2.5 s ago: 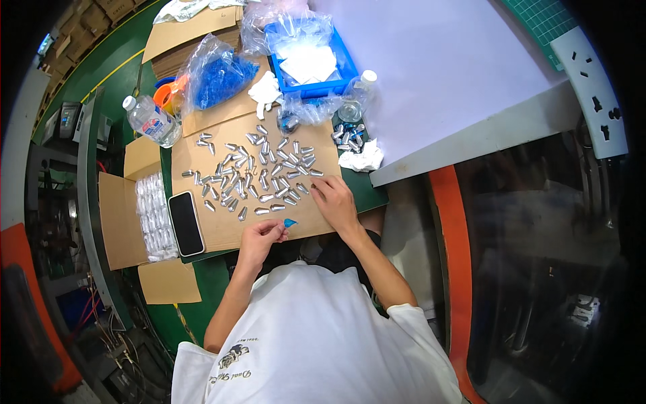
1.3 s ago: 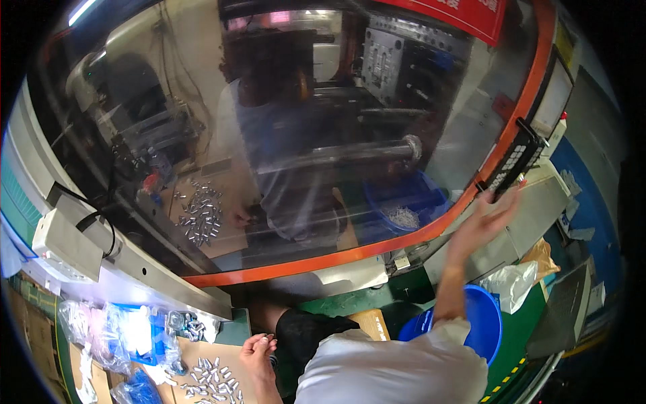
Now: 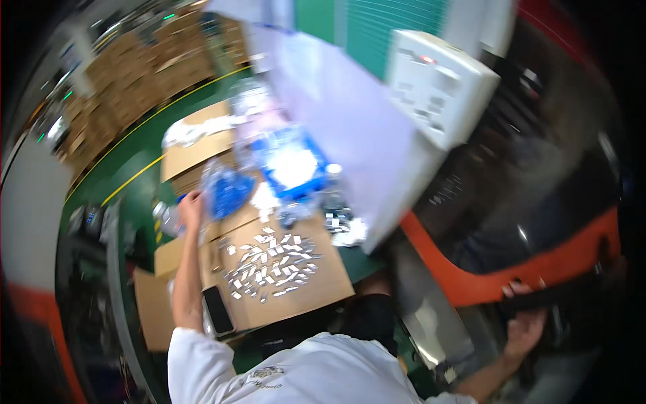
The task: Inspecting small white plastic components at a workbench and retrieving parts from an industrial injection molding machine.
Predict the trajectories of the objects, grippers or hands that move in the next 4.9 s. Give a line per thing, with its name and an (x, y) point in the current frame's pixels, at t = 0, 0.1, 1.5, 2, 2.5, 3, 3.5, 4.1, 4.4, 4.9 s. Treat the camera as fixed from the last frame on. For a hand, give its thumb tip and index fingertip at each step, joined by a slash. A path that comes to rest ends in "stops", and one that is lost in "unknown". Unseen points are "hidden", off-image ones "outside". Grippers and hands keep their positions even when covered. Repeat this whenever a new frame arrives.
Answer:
orange sliding safety door with window: (520, 192) (527, 193) (446, 233) stops
white molded handle with metal insert: hidden hidden (584, 187) (607, 231) (311, 322) (274, 331) (243, 312) stops
white molded handle with metal insert: hidden hidden (577, 196) (600, 253) (333, 335) (293, 337) (297, 318) (282, 316) (286, 315) (254, 308)
white plastic runner: hidden hidden hidden (608, 247) (322, 309) (280, 326) (302, 305) (294, 309) (305, 314) hidden
left hand: (197, 194)/(197, 193) (200, 192)/(200, 193) (209, 126)/(204, 122) (196, 191)/(192, 181) (302, 308)/(311, 312) (276, 334)/(274, 327) (247, 314)/(239, 313) (288, 325)/(285, 314) (294, 323)/(292, 313) (261, 318)/(250, 303)
right hand: (513, 323)/(535, 279) (503, 324)/(523, 282) (591, 196)/(587, 192) (607, 259)/(608, 247) (335, 322)/(334, 317) (288, 328)/(283, 325) (305, 304)/(303, 300) (297, 312)/(296, 306) (310, 312)/(310, 309) (421, 336)/(419, 338)

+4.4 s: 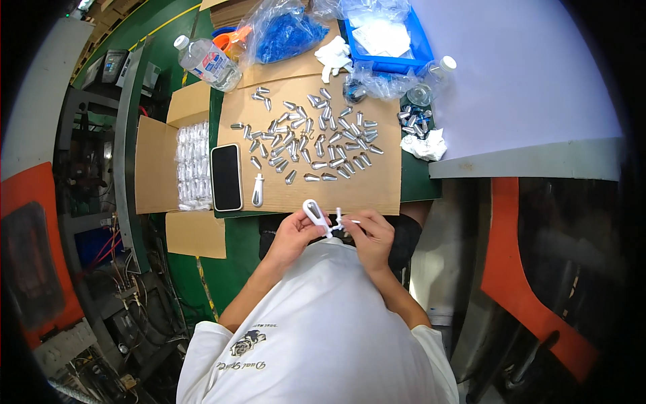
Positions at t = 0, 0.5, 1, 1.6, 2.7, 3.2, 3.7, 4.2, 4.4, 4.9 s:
white molded handle with metal insert: (315, 214) (277, 188) stops
small silver metal insert: hidden hidden hidden (377, 152) (371, 180) (393, 238) (389, 243) (350, 275) (336, 291) (328, 285)
left hand: (321, 227)/(322, 212) (279, 201)/(274, 178) (278, 198)/(273, 184) (290, 226)/(287, 217) (309, 217)/(306, 210) (369, 222)/(367, 211) (347, 201)/(351, 203) (349, 283)/(351, 271) (334, 295)/(334, 287) (321, 291)/(320, 282)
right hand: (346, 222)/(347, 218) (422, 289)/(418, 290) (391, 337)/(392, 336) (376, 173)/(377, 165) (373, 176)/(372, 173) (403, 245)/(402, 244) (395, 246)/(394, 246) (355, 274)/(352, 271) (343, 285)/(340, 281) (337, 285)/(334, 284)

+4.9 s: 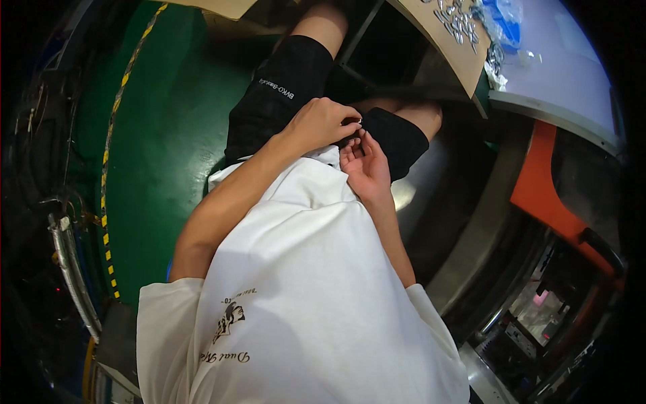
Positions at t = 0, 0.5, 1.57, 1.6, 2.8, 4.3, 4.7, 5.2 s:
small silver metal insert: (359, 127) hidden hidden hidden hidden (442, 164) (470, 172) (511, 262)
small silver metal insert: (478, 51) (478, 51) (478, 51) (478, 51) (478, 51) (420, 150) (447, 174) (472, 199)
left hand: (357, 125)/(357, 116) (347, 121)/(349, 116) (340, 120)/(338, 116) (339, 119)/(337, 115) (328, 108)/(322, 106) (439, 156)/(443, 154) (443, 159)/(445, 157) (505, 219)/(507, 220)
right hand: (368, 134)/(362, 132) (367, 130)/(361, 127) (380, 139)/(375, 137) (389, 138)/(384, 136) (461, 67)/(471, 62) (438, 168)/(433, 158) (458, 175)/(469, 169) (506, 261)/(511, 262)

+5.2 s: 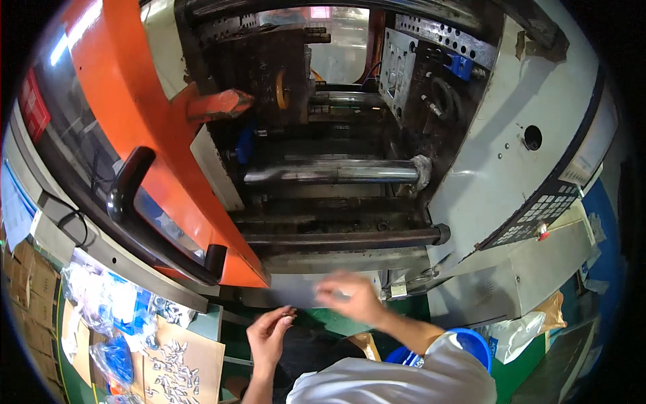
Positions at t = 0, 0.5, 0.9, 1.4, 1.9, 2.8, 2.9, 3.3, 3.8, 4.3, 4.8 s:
orange sliding safety door with window: (126, 151) (95, 139) (82, 174) (79, 175) (75, 168) (68, 171) (67, 169) (68, 172) (79, 159) (64, 146) (64, 146)
small silver metal insert: (319, 290) (318, 66) (305, 57) (305, 57) (305, 57) (306, 59) (307, 58) hidden hidden hidden hidden
small silver metal insert: (291, 313) hidden hidden hidden hidden hidden hidden hidden hidden (258, 236) (247, 238)
left hand: (287, 320)/(285, 310) (246, 257)/(250, 240) (241, 252)/(241, 242) (223, 251)/(220, 239) (211, 244)/(207, 235) (185, 241)/(181, 230) (185, 240)/(180, 230) (185, 243)/(179, 234) (234, 257)/(223, 222) (248, 248)/(236, 194) (253, 248)/(248, 220)
right hand: (321, 294)/(318, 282) (318, 71)/(320, 65) (305, 61)/(306, 56) (304, 62)/(306, 57) (305, 62)/(309, 57) (306, 64)/(309, 58) (306, 64)/(309, 58) (312, 76)/(326, 39) (291, 96)/(292, 85) (269, 238)/(258, 223) (276, 241)/(277, 235)

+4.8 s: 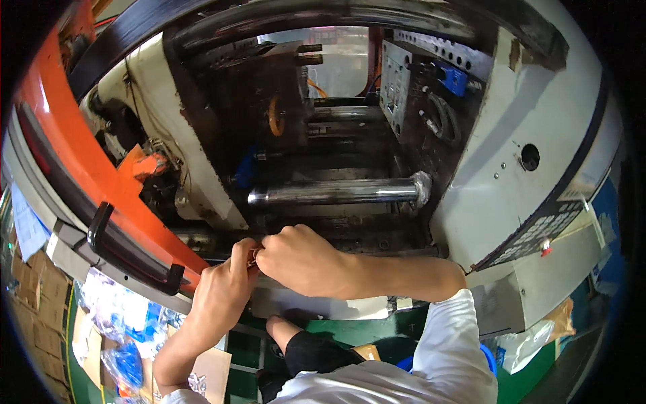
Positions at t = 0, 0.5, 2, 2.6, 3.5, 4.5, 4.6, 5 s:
orange sliding safety door with window: (76, 177) (76, 177) (81, 187) (84, 188) (84, 187) (77, 187) (78, 183) (111, 166)
small silver metal insert: (254, 256) (260, 254) (307, 79) (307, 81) (308, 80) hidden hidden hidden
left hand: (256, 270)/(250, 245) (266, 268)/(259, 241) (159, 256)/(154, 247) (158, 257)/(154, 248) (159, 258)/(155, 249) (126, 283)/(99, 270) (105, 280)/(81, 262) (125, 294)/(121, 250)
right hand: (277, 264)/(278, 259) (284, 262)/(284, 257) (306, 78)/(308, 81) (307, 75)/(306, 79) (306, 79)/(307, 81) (311, 95)/(305, 81) (312, 95)/(308, 82) (363, 119)/(383, 93)

